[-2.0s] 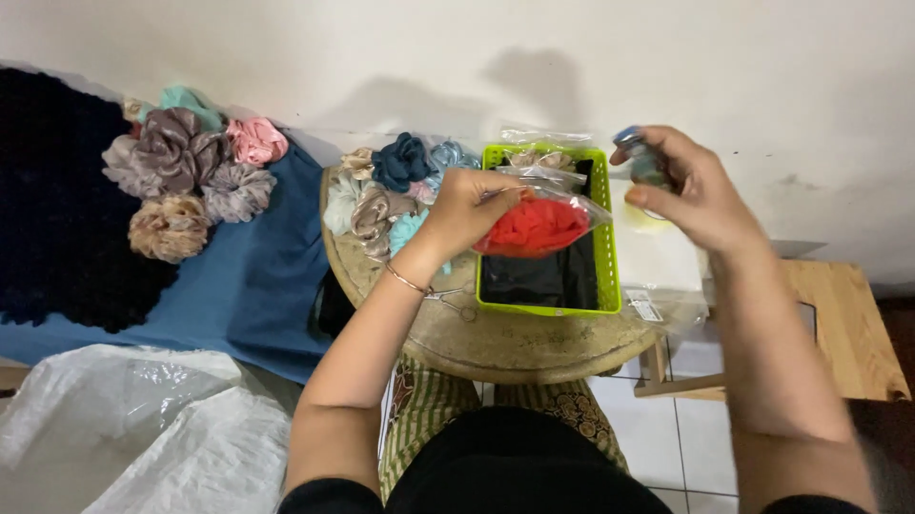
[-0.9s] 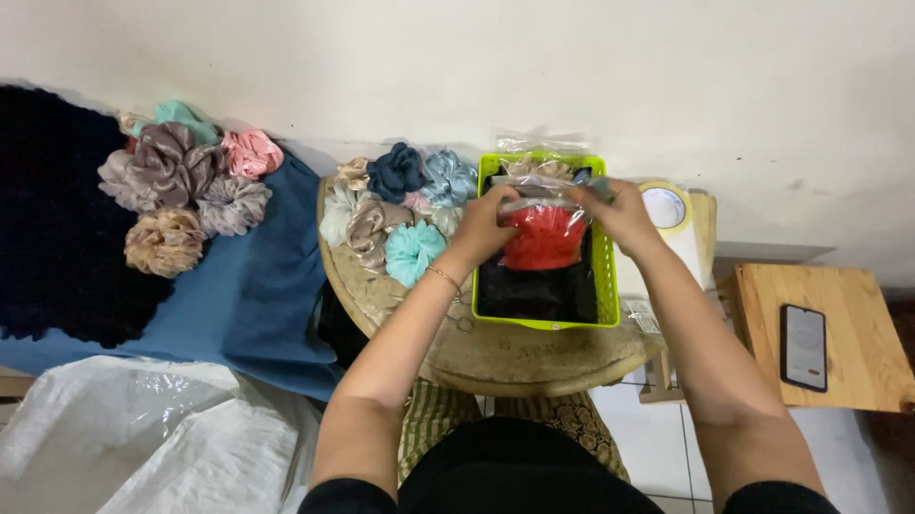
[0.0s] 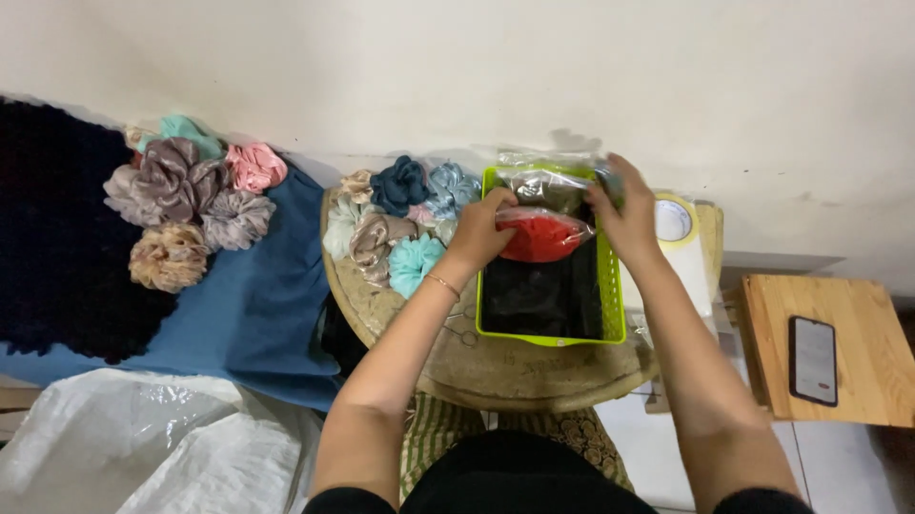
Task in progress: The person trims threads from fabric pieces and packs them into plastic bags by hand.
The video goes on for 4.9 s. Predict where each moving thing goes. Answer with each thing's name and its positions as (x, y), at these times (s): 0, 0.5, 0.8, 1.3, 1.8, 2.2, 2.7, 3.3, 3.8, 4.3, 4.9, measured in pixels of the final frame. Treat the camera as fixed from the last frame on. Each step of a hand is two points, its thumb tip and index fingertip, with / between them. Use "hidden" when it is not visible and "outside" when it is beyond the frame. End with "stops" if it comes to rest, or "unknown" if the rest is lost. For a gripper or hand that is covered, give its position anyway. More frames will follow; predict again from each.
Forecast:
red scrunchie in clear plastic bag: (542, 236) (539, 229) (538, 231) (547, 235) (543, 224) (541, 232) (530, 250) stops
small metal stapler: (609, 183) (610, 212) (604, 209) (644, 204) (707, 248) (654, 264) (661, 280) stops
mint green scrunchie: (415, 264) (415, 264) (415, 264) (415, 264) (415, 264) (415, 264) (415, 264) (415, 264) (415, 264) (434, 277) (464, 333)
left hand: (518, 227)/(518, 204) (506, 206)/(510, 194) (509, 227)/(501, 207) (526, 258)/(521, 255) (547, 284)/(561, 267) (540, 275)/(555, 254) (375, 261)/(377, 243) (404, 347)/(407, 332) (391, 344)/(395, 328) (430, 310)/(425, 282) (456, 339)/(456, 311)
right hand: (587, 189)/(604, 163) (585, 220)/(590, 230) (583, 219)/(586, 219) (620, 207)/(622, 203) (696, 258)/(706, 249) (655, 283)/(668, 260) (700, 290)/(710, 269) (724, 361)/(730, 370) (687, 355)/(695, 358) (501, 356)/(496, 356) (505, 331)/(517, 285)

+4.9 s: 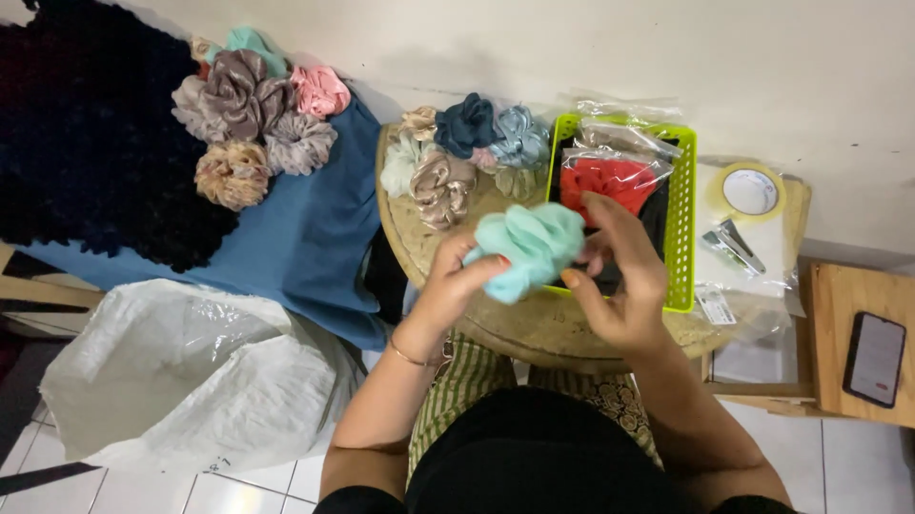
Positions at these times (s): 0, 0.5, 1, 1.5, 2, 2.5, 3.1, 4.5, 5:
mint green scrunchie: (526, 250) (477, 262) (482, 261) (419, 261) (462, 292) (539, 298) (510, 269) (540, 287) (531, 278)
metal scissors: hidden hidden hidden hidden (600, 301) (565, 309) (517, 319) (579, 210) (569, 294)
left hand: (511, 265)/(513, 239) (489, 315)/(431, 210) (483, 308)/(436, 215) (428, 295)/(386, 223) (465, 317)/(442, 249) (552, 333)/(561, 317) (485, 274)/(519, 267) (535, 328)/(542, 274) (519, 306)/(533, 273)
right hand: (564, 259)/(584, 213) (501, 283)/(498, 257) (480, 308)/(479, 288) (600, 310)/(604, 290) (610, 308)/(606, 295) (542, 362)/(539, 354) (546, 351)/(543, 324) (560, 238)/(575, 211) (606, 330)/(594, 284)

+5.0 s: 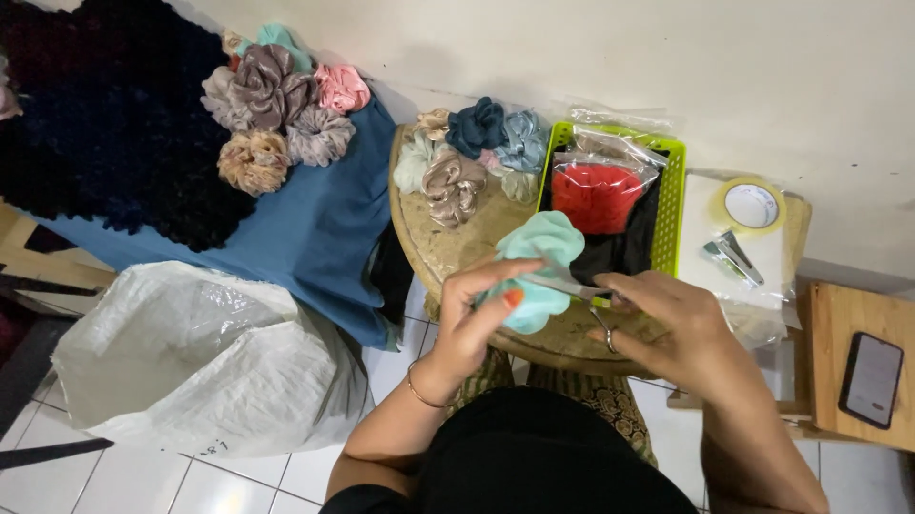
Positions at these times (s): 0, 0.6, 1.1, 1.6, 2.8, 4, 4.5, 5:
mint green scrunchie: (538, 271) (536, 277) (544, 277) (535, 271) (556, 261) (551, 273) (552, 263) (557, 265)
metal scissors: (575, 290) (587, 290) (639, 262) (641, 274) (693, 271) (706, 287) (713, 284) (682, 286)
left hand: (525, 296)/(540, 266) (536, 298)/(535, 242) (547, 295)/(541, 244) (558, 284)/(523, 281) (543, 288)/(561, 268) (551, 290)/(534, 247) (552, 297)/(548, 282) (552, 312)/(547, 298)
right hand: (609, 327)/(599, 279) (628, 313)/(615, 285) (582, 301)/(596, 271) (573, 306)/(590, 284) (603, 297)/(624, 265) (612, 300)/(635, 276) (617, 295)/(640, 268) (591, 294)/(614, 265)

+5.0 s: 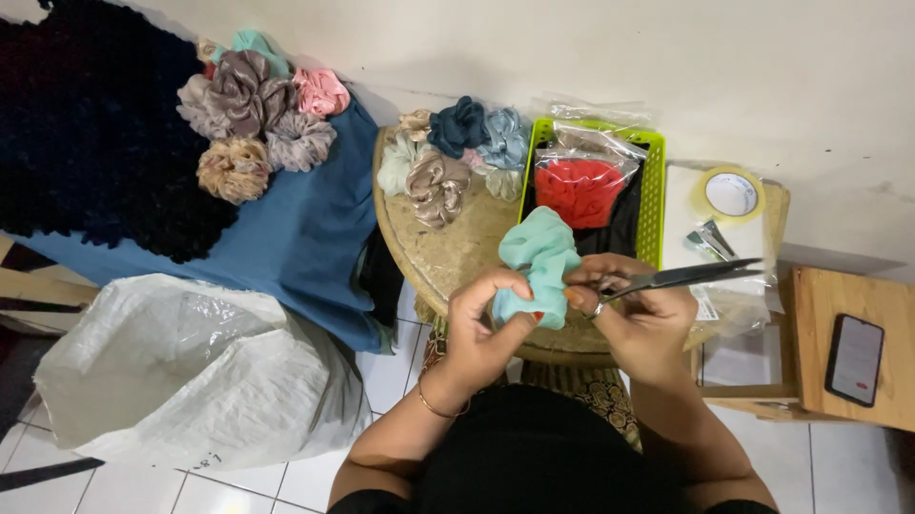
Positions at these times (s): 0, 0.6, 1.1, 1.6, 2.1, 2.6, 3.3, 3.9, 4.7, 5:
mint green scrunchie: (538, 266) (534, 267) (550, 291) (550, 302) (549, 301) (548, 302) (548, 301) (548, 303) (539, 289) (538, 288)
metal scissors: (661, 280) (577, 322) (575, 321) (574, 324) (574, 320) (571, 316) (569, 316) (590, 322) (571, 325) (564, 319)
left hand: (535, 312)/(529, 299) (518, 320)/(512, 306) (517, 327)/(521, 312) (512, 323)/(520, 311) (516, 322)/(523, 306) (525, 322)/(524, 302) (525, 324)/(524, 303) (520, 321)/(520, 298) (514, 322)/(519, 304) (515, 325)/(519, 310)
right hand: (572, 292)/(594, 262) (577, 378)/(591, 322) (587, 369)/(593, 309) (588, 374)/(589, 311) (583, 365)/(588, 310) (582, 352)/(583, 310) (579, 354)/(585, 314) (576, 369)/(589, 317) (564, 379)/(580, 317) (562, 372)/(582, 310)

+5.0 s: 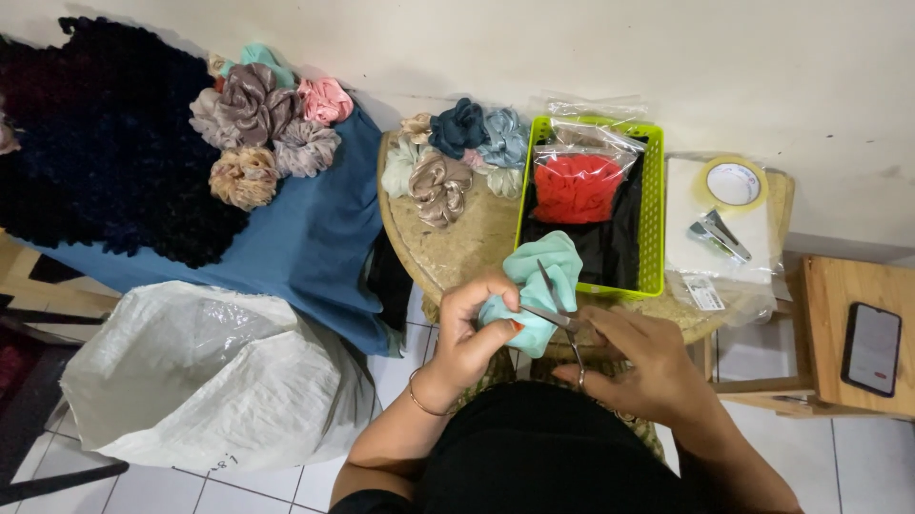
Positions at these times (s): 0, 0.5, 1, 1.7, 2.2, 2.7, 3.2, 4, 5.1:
metal scissors: (563, 320) (565, 321) (561, 317) (580, 325) (565, 323) (561, 317) (580, 318) (695, 320) (655, 321)
left hand: (512, 327)/(515, 312) (514, 330)/(518, 315) (522, 323)/(516, 315) (525, 321)/(518, 308) (525, 326)/(518, 315) (524, 323)/(519, 314) (524, 320)/(518, 308) (528, 322)/(524, 311) (536, 322)/(530, 318)
right hand: (562, 373)/(580, 311) (565, 378)/(576, 317) (564, 361)/(578, 317) (560, 371)/(578, 314) (553, 380)/(571, 313) (556, 370)/(574, 315) (567, 357)/(575, 307) (588, 329)/(617, 288) (568, 314)/(589, 287)

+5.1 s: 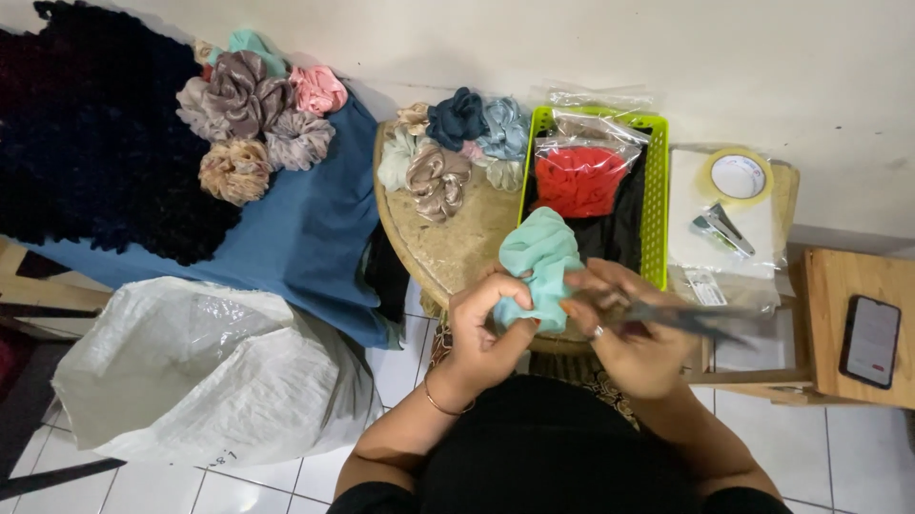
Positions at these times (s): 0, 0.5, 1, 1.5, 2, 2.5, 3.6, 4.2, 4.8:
mint green scrunchie: (539, 268) (539, 271) (541, 272) (540, 265) (542, 267) (541, 267) (505, 264) (521, 271) (517, 271)
metal scissors: (655, 314) (626, 280) (704, 286) (653, 291) (667, 285) (682, 275) (586, 304) (598, 287) (638, 279)
left hand: (535, 315)/(528, 311) (534, 269)/(528, 271) (530, 272)/(527, 281) (545, 290)/(532, 272) (551, 290)/(541, 283) (546, 288)/(540, 284) (512, 282)/(505, 281) (533, 291)/(528, 285) (520, 298)/(515, 284)
right hand: (567, 307)/(588, 280) (551, 293)/(574, 273) (601, 289)/(626, 275) (564, 296)/(588, 274) (559, 293)/(586, 268) (592, 289)/(613, 269) (611, 320)/(592, 280) (562, 287)/(570, 275) (560, 296)/(574, 260)

